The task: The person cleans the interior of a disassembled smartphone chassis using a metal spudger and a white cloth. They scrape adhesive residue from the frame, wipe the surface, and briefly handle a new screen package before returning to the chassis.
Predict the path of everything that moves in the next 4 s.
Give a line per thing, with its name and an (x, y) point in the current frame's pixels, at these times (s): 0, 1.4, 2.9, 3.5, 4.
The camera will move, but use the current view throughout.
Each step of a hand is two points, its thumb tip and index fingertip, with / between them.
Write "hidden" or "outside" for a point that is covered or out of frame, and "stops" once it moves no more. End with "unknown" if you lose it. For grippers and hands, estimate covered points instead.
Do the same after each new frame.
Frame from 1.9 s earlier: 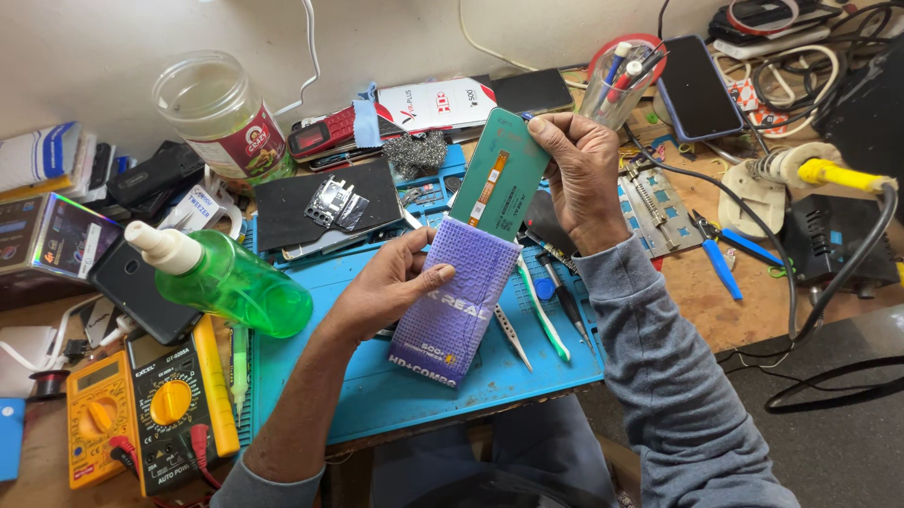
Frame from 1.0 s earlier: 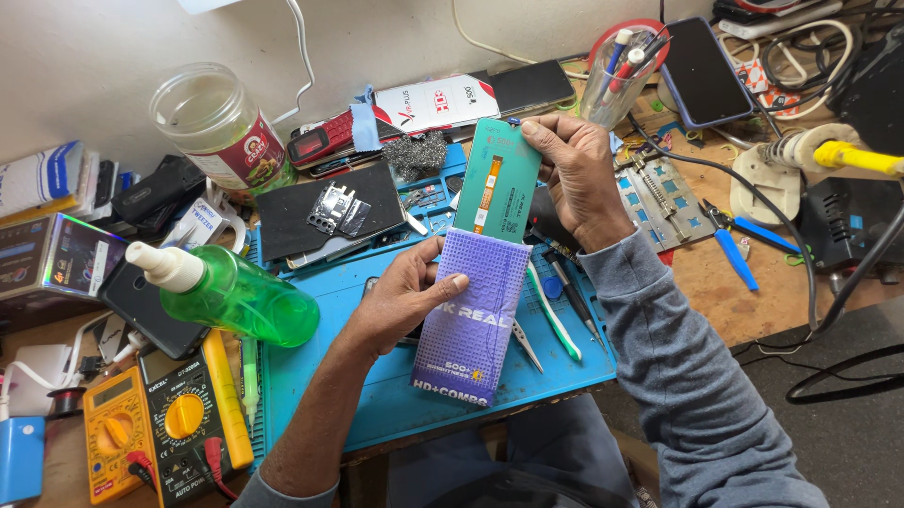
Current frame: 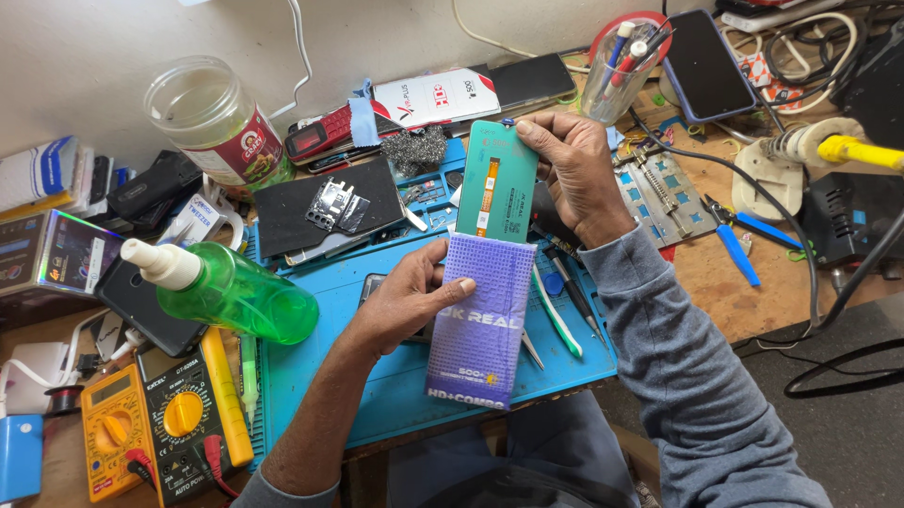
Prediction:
purple bubble-wrap screen sleeve: (480, 320) (563, 370) (541, 329) (518, 315) (501, 294)
green-backed replacement screen: (499, 185) (501, 245) (497, 219) (499, 198) (481, 198)
left hand: (474, 284)/(480, 252) (515, 324)/(513, 329) (488, 279)/(503, 277) (499, 284)/(505, 259) (467, 240)/(487, 233)
right hand: (524, 125)/(517, 126) (495, 180)/(491, 176) (500, 169)/(494, 167) (510, 145)/(504, 138) (495, 171)/(493, 175)

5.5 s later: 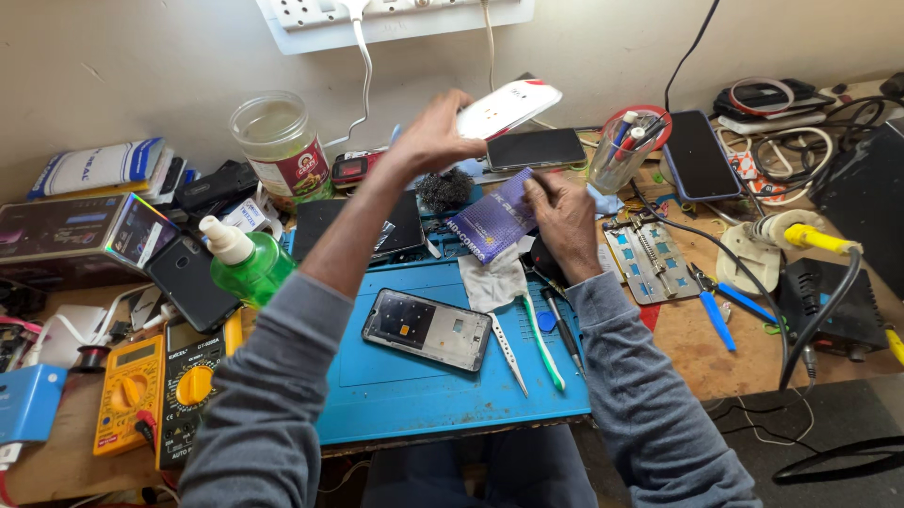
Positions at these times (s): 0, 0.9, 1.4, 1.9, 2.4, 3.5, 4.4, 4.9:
white and red screen sleeve: (507, 110) (424, 193) (497, 338) (488, 341) (490, 343) (410, 249) stops
grey-backed replacement screen with orange flex cable: hidden (529, 176) (503, 233) (496, 239) (497, 244) (467, 234) (525, 232) (517, 378)
left hand: (502, 149)/(483, 88) (377, 198)/(410, 139) (482, 287)/(491, 269) (477, 291)/(488, 270) (480, 292)/(490, 271) (445, 258)/(455, 244) (410, 315)/(402, 276) (409, 342)/(388, 286)
right hand: (526, 182)/(525, 176) (558, 165)/(551, 163) (516, 187)/(507, 197) (526, 184)/(508, 206) (509, 206)/(501, 216) (531, 204)/(533, 191) (562, 240)/(528, 234) (550, 370)/(514, 346)

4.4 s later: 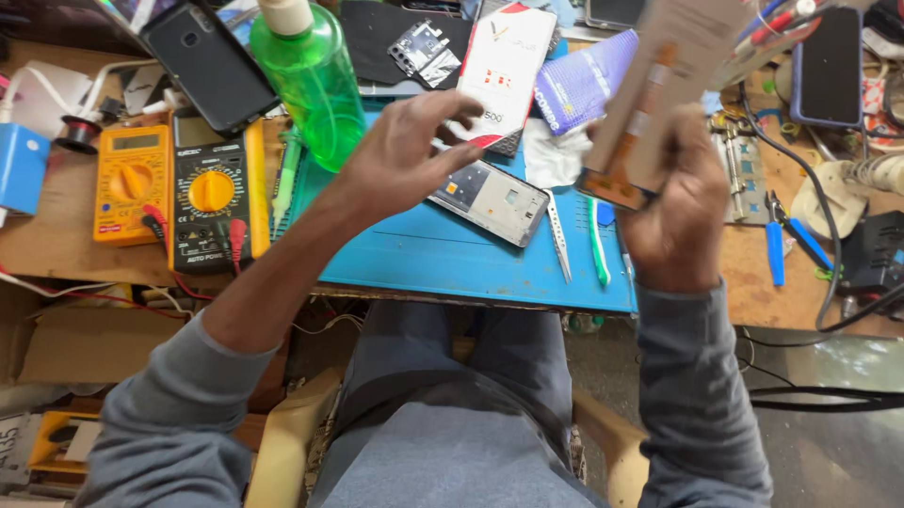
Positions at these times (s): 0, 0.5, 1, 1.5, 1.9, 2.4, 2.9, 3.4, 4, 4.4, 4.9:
grey-backed replacement screen with orange flex cable: (660, 93) (580, 258) (530, 268) (577, 66) (567, 87) stops
smartphone chassis: (487, 196) (490, 188) (437, 170) (428, 182) (429, 187) (417, 199) (428, 198) (443, 212) (468, 201) (440, 191) (452, 171)
left hand: (479, 161)/(480, 113) (460, 195)/(451, 124) (367, 139)/(412, 110) (334, 160)/(393, 120) (349, 160)/(403, 137) (328, 172)/(423, 117) (346, 174)/(446, 125) (363, 166)/(467, 134) (397, 163)/(486, 138) (429, 196)/(434, 178) (443, 191)/(441, 163)
right hand: (702, 116)/(656, 99) (620, 258)/(578, 227) (577, 255)/(527, 240) (577, 78)/(579, 49) (500, 231)/(497, 198) (478, 261)/(478, 225) (479, 233)/(489, 233) (485, 237)/(467, 202) (485, 283)/(501, 210) (563, 200)/(558, 189) (539, 148)/(614, 61)

